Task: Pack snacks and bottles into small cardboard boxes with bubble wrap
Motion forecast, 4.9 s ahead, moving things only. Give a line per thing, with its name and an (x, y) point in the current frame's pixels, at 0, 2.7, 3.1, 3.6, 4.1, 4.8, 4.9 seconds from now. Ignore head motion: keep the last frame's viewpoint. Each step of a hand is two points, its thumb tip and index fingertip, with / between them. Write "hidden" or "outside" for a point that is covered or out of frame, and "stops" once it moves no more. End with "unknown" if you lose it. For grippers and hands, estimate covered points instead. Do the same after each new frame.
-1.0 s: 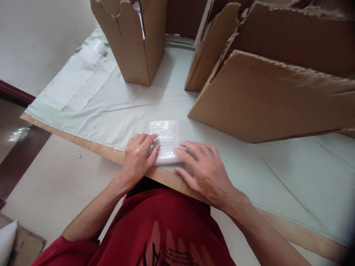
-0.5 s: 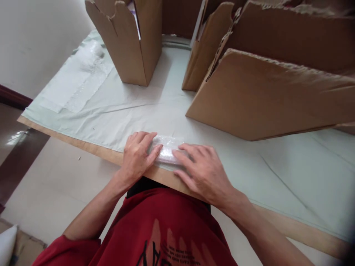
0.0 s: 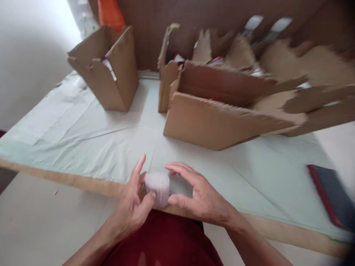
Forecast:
small bubble wrap roll: (157, 188) (177, 117) (141, 99) (138, 92) (149, 67) (149, 58) (149, 58)
cardboard box of red snack bags: (227, 107) (154, 130) (119, 115) (120, 105) (141, 78) (145, 67) (145, 67)
left hand: (155, 187)/(143, 155) (139, 176)/(117, 153) (138, 171)/(107, 152) (142, 163)/(116, 144) (153, 127)/(137, 103) (146, 179)/(153, 164) (139, 177)/(145, 165)
right hand: (164, 199)/(162, 169) (187, 136)/(187, 120) (157, 106)/(159, 80) (154, 105)/(153, 85) (165, 110)/(161, 107) (139, 104)/(135, 90) (118, 88)/(109, 60)

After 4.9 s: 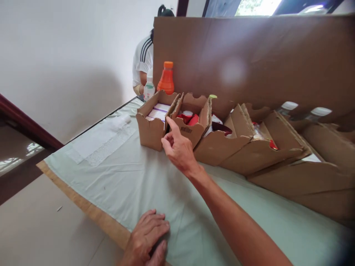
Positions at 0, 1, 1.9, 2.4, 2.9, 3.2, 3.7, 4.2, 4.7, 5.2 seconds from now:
cardboard box of white and purple packs: (155, 120) (201, 221) (241, 175) stops
large bubble wrap sheet: (106, 145) (106, 145) (106, 145) (110, 139) (134, 196) (149, 240) outside outside (209, 262) (200, 252)
left hand: (159, 241)/(171, 228) (142, 219)/(139, 194) (172, 239)/(179, 205) (110, 152)/(107, 147) (130, 226)/(136, 229) outside outside outside (148, 249)/(140, 265) (148, 241)/(138, 256)
right hand: (164, 140)/(164, 119) outside/(253, 219) unknown

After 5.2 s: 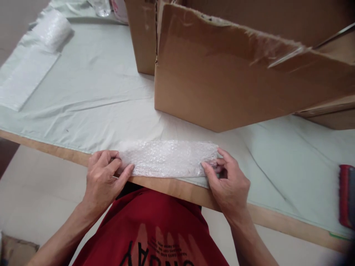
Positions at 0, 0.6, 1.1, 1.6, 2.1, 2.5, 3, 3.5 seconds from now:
large bubble wrap sheet: (168, 159) (178, 166) (176, 163) (175, 167) (164, 162) (177, 168) (197, 173) (224, 175)
left hand: (130, 162)/(122, 172) (161, 177)/(171, 159) (159, 176)/(162, 155) (159, 178)/(161, 154) (122, 163)/(115, 161) (125, 166)/(120, 167) (138, 160)/(125, 141) (167, 178)/(174, 172)
right hand: (206, 160)/(215, 146) (176, 171)/(171, 155) (211, 182)/(216, 154) (233, 174)/(227, 161) (202, 148)/(204, 148) (213, 156)/(217, 157) (226, 168)/(230, 149) (235, 170)/(240, 152)

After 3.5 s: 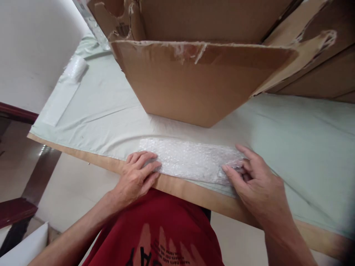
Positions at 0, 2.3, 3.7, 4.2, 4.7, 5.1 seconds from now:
cardboard box of white and purple packs: (205, 63) (205, 63) (194, 61) (132, 122) (158, 112) (50, 101)
large bubble wrap sheet: (190, 161) (204, 45) (199, 49) (132, 111) (151, 97) (47, 90)
left hand: (156, 173)/(162, 167) (142, 47)/(128, 51) (134, 70)/(133, 57) (103, 136)/(91, 109) (116, 135)/(96, 98) (47, 121)/(38, 118)

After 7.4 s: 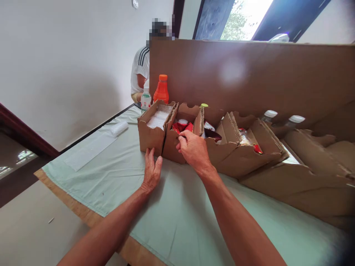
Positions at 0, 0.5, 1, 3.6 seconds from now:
right hand: (180, 137)/(176, 137) (194, 183)/(187, 173) (225, 240)/(215, 219) unknown

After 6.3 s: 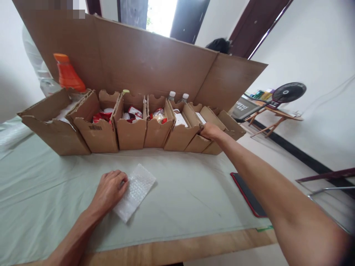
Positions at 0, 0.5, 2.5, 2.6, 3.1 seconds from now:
folded bubble wrap pad: hidden (209, 126) (156, 188) stops
left hand: (126, 181)/(127, 184) (132, 177)/(135, 164) (140, 195)/(148, 184) stops
right hand: (196, 132)/(200, 129) (232, 136)/(225, 129) unknown

